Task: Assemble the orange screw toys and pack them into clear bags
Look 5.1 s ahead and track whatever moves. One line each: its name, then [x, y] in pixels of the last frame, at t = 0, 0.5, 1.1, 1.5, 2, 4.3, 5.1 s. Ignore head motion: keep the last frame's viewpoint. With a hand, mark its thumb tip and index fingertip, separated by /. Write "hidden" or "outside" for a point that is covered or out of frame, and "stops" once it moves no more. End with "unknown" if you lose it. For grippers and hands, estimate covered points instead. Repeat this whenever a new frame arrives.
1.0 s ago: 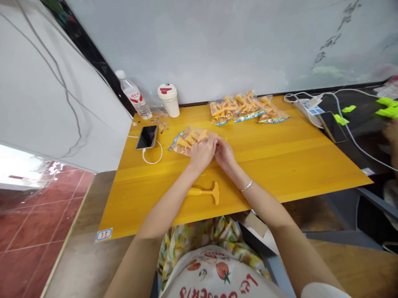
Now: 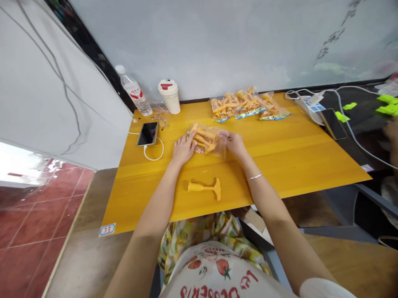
clear bag of orange screw toys: [206, 141] [203, 137] [203, 137] [202, 137] [198, 138] [187, 148] [189, 151]
orange T-handled screw toy: [206, 188] [205, 188] [201, 181] [255, 143] [214, 140] hidden hidden
left hand: [195, 143]/[194, 131] [186, 136]/[176, 127] [182, 135]/[173, 128] [178, 134]/[171, 129] [177, 134]/[173, 129] unknown
right hand: [220, 137]/[221, 135] [213, 191]/[210, 183] [200, 187]/[192, 175] [255, 141]/[263, 132] [214, 142]/[220, 137] [189, 161]/[180, 160] [204, 156]/[208, 163]

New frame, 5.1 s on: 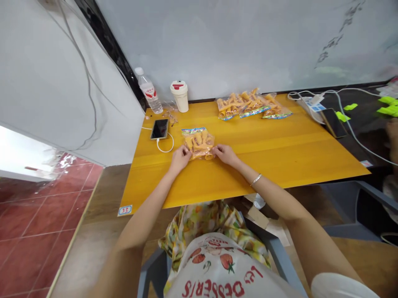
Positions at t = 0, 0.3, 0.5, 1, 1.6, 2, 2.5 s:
clear bag of orange screw toys: [199, 143] [207, 143] [211, 117] [210, 113] [209, 109] stops
black smartphone with white charging cable: [160, 128] [160, 128] [160, 128] [160, 128] [160, 125] [181, 132] [193, 134]
left hand: [191, 152]/[190, 154] [200, 157]/[203, 146] [200, 119]/[200, 118] unknown
right hand: [211, 149]/[215, 155] [210, 141]/[214, 147] [230, 124]/[227, 128] [231, 126]/[227, 130] [220, 130]/[221, 132] [191, 133]/[180, 138] [202, 128]/[193, 134]

